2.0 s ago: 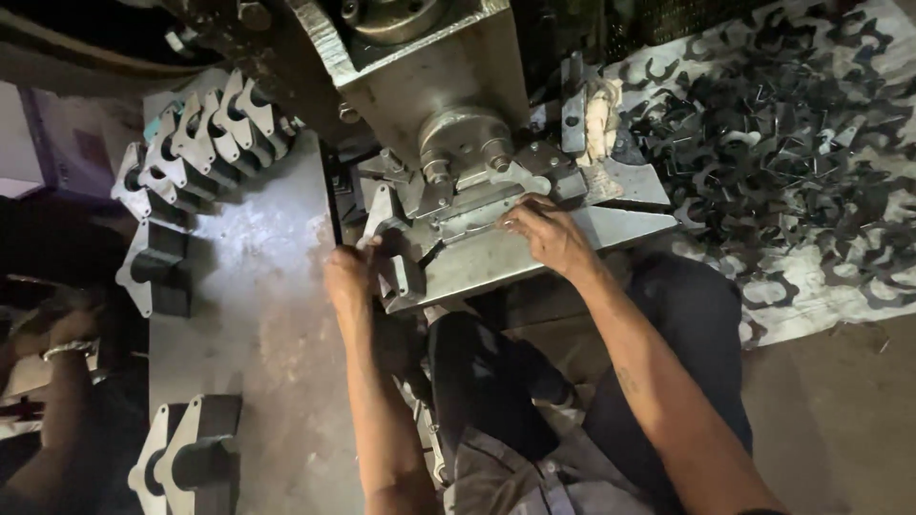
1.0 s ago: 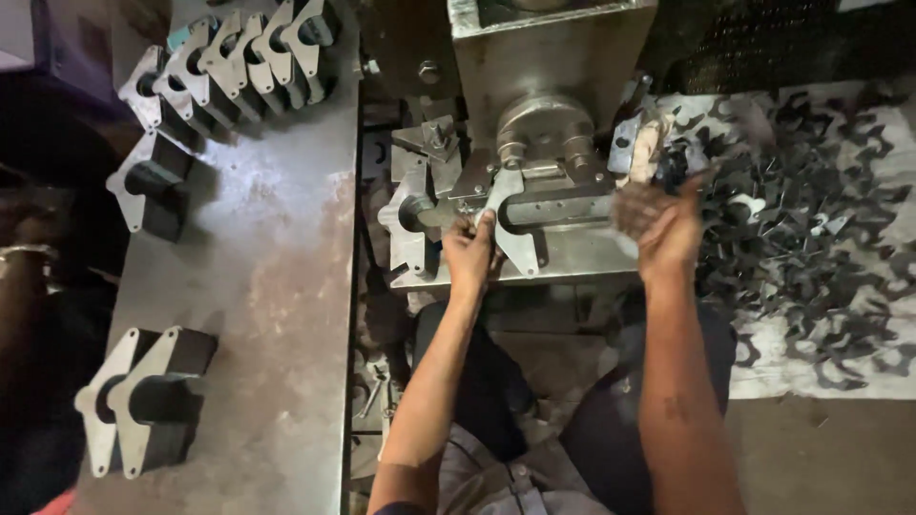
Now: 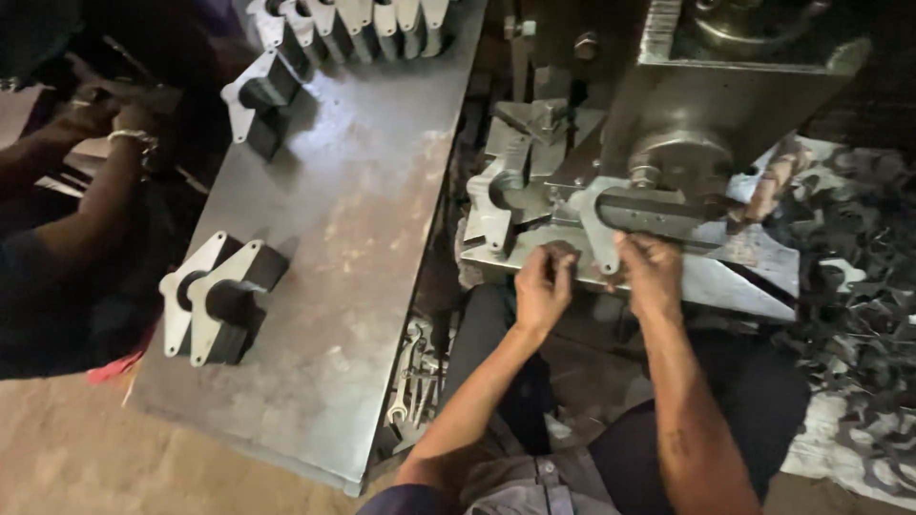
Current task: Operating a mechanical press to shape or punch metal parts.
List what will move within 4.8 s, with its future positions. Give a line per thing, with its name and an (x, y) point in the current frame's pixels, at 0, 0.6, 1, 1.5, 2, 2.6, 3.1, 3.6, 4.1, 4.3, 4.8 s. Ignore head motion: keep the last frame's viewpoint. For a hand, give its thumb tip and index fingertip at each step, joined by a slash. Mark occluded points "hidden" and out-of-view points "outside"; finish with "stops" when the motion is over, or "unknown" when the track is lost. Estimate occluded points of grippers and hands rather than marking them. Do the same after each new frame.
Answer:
forked metal plate: (591, 219) (624, 227) (623, 211) (674, 191) (669, 189) (674, 186) hidden hidden hidden hidden hidden
forked metal plate: (484, 197) (484, 197) (484, 197) (484, 197) (484, 197) (500, 176) (597, 217) (595, 215) (605, 223) (631, 215) (629, 220)
left hand: (567, 258)/(563, 254) (597, 209)/(602, 207) (612, 235)/(615, 210) (594, 246)/(598, 241) (480, 164)/(449, 165) (492, 167)/(470, 170) (593, 202)/(585, 212) (587, 190)/(577, 207) (576, 255)/(566, 242) (615, 237)/(608, 199) (622, 221)/(625, 227)
right hand: (615, 238)/(609, 249) (684, 225)/(656, 213) (614, 255)/(615, 247) (642, 234)/(642, 223) (646, 232)/(641, 220) (692, 212)/(693, 186) (714, 223)/(663, 248) (615, 234)/(604, 244) (640, 217)/(622, 229) (717, 221)/(647, 238) (664, 254)/(658, 242)

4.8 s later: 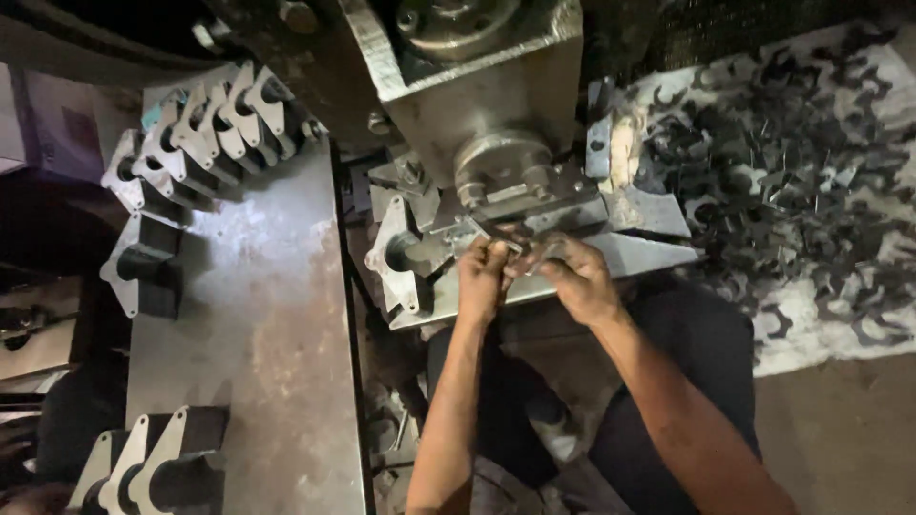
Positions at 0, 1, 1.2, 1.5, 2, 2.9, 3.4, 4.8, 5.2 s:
forked metal plate: (508, 240) (534, 204) (535, 201) (542, 199) (540, 207) hidden hidden hidden hidden
forked metal plate: (384, 257) (384, 257) (384, 257) (384, 257) (384, 257) (485, 250) (490, 245) (526, 215) (531, 201)
left hand: (504, 242)/(510, 245) (519, 270)/(520, 265) (517, 269)/(518, 265) (510, 284)/(511, 282) (381, 259)/(356, 279) (476, 240)/(478, 264) (476, 243)/(475, 261) (504, 258)/(507, 245) (506, 280)/(512, 274)
right hand: (540, 266)/(532, 256) (537, 252)/(522, 243) (536, 249)/(522, 238) (534, 252)/(523, 243) (537, 248)/(519, 243) (643, 197)/(600, 223) (514, 264)/(508, 272) (530, 264)/(517, 256) (533, 250)/(520, 248)

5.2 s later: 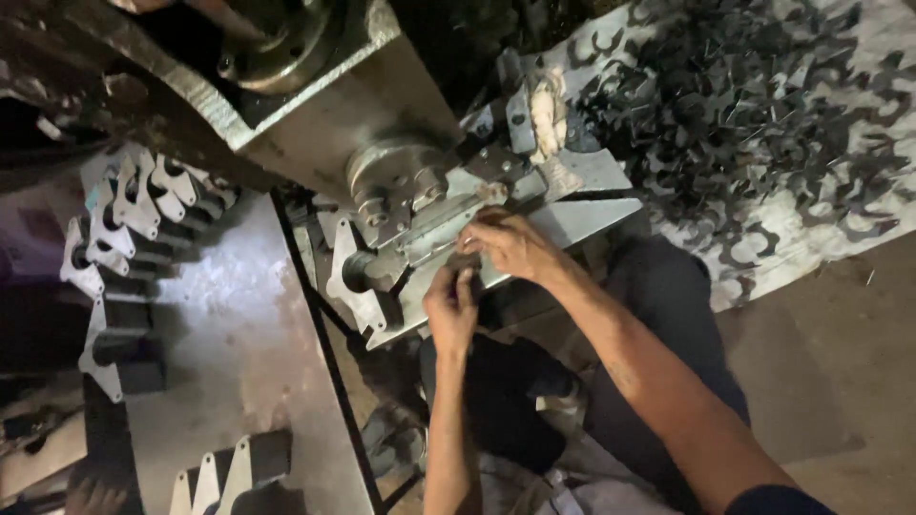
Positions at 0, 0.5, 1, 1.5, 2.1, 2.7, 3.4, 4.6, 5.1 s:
forked metal plate: (469, 189) (484, 185) (489, 183) hidden hidden hidden hidden hidden hidden
forked metal plate: (343, 282) (343, 282) (351, 269) (431, 255) (427, 243) (433, 213) (459, 202) (487, 205) hidden
forked metal plate: hidden hidden hidden (327, 279) (327, 279) (327, 279) (327, 279) (330, 274) (417, 279)
left hand: (462, 270)/(467, 264) (342, 271)/(322, 293) (332, 267)/(329, 282) (418, 253)/(424, 263) (415, 263)/(414, 271) (412, 233)/(413, 218) (447, 264)/(451, 264) (328, 289)/(317, 316) (403, 280)/(404, 287)
right hand: (481, 237)/(467, 237) (493, 229)/(470, 215) (518, 198)/(507, 189) (473, 249)/(464, 272) (452, 254)/(448, 265) (462, 212)/(462, 232) (452, 259)/(441, 257) (458, 253)/(465, 203) (567, 136)/(547, 140)

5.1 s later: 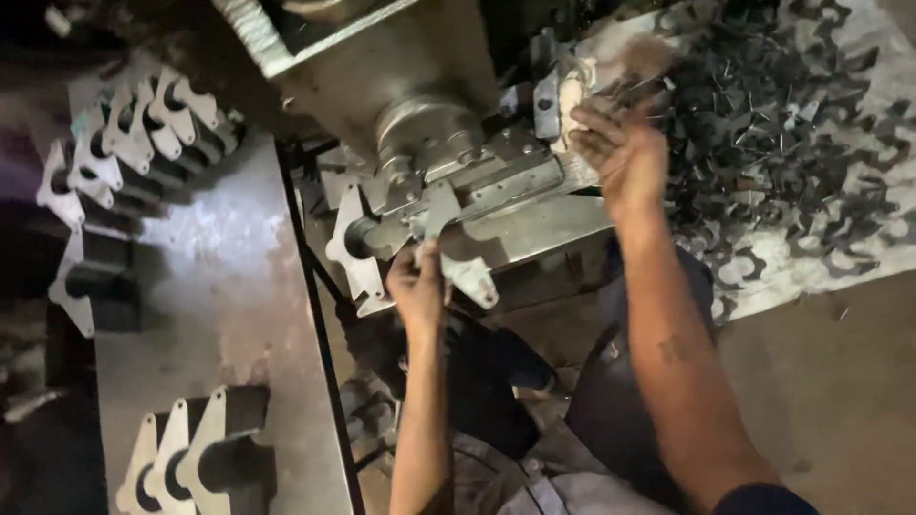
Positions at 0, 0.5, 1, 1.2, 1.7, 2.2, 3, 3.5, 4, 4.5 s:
forked metal plate: (444, 243) (444, 228) (433, 213) (434, 214) (465, 216) (440, 223) (491, 172) (505, 173) hidden hidden
forked metal plate: (343, 246) (343, 246) (343, 246) (343, 246) (343, 246) (343, 246) (343, 246) (340, 247) (396, 255) (449, 224)
left hand: (430, 243)/(430, 251) (428, 204)/(435, 221) (428, 246)/(427, 253) (432, 250)/(430, 255) (445, 242)/(411, 231) (431, 218)/(434, 209) (442, 261)/(443, 254) (337, 250)/(313, 273) (379, 256)/(376, 268) (441, 208)/(441, 229)
right hand: (615, 104)/(593, 107) (463, 240)/(457, 252) (460, 231)/(459, 248) (461, 230)/(459, 248) (495, 193)/(459, 235) (504, 222)/(483, 225) (478, 226)/(475, 221) (480, 204)/(495, 159) (646, 112)/(577, 135) (475, 241)/(470, 255)

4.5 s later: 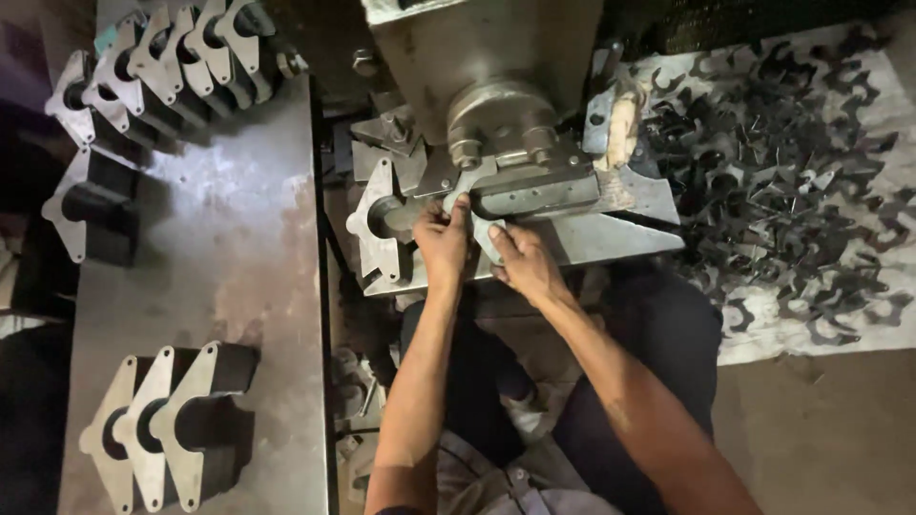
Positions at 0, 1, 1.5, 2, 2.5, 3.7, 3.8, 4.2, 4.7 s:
forked metal plate: (467, 210) (459, 208) (469, 207) (529, 166) (526, 153) hidden hidden hidden hidden
forked metal plate: (366, 222) (366, 222) (366, 222) (366, 222) (366, 222) (425, 228) (460, 229) (467, 198) (459, 199)
left hand: (463, 193)/(458, 214) (462, 241)/(452, 241) (453, 195)/(456, 197) (496, 229)/(501, 229) (401, 221)/(377, 208) (406, 239)/(402, 245) (439, 237)/(431, 240) (456, 211)/(457, 220) (451, 237)/(447, 236)
right hand: (491, 231)/(482, 245) (499, 206)/(483, 235) (548, 188)/(518, 180) (523, 211)/(507, 206) (507, 213)/(506, 207) (572, 178)/(547, 211) (498, 231)/(500, 253) (488, 215)/(486, 229) (478, 212)/(476, 222)

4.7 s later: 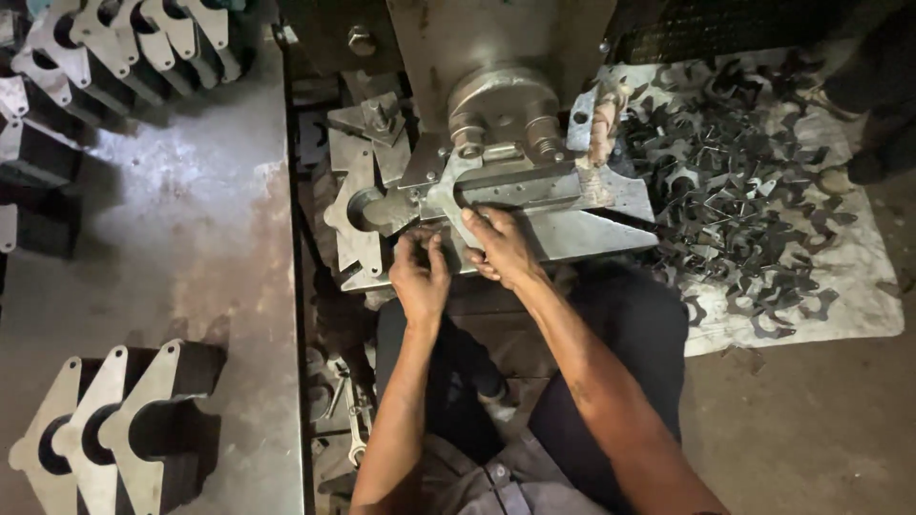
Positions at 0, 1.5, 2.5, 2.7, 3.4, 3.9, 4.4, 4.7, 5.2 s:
forked metal plate: (447, 200) (510, 192) (551, 169) (529, 173) hidden hidden hidden hidden hidden
forked metal plate: (345, 215) (345, 215) (345, 215) (355, 213) (454, 205) (444, 204) (442, 208) (462, 209) (458, 204)
left hand: (434, 238)/(430, 236) (470, 222)/(475, 217) (347, 202)/(313, 221) (345, 202)/(325, 214) (441, 204)/(441, 216) (430, 233)/(429, 241) (441, 240)/(435, 245) (451, 231)/(435, 204) (459, 210)/(466, 215)
right hand: (465, 215)/(460, 224) (516, 229)/(494, 220) (506, 209)/(539, 160) (540, 203)/(540, 175) (474, 232)/(467, 257) (469, 221)/(465, 239) (468, 220)/(463, 233) (508, 206)/(475, 236) (514, 233)/(503, 226)

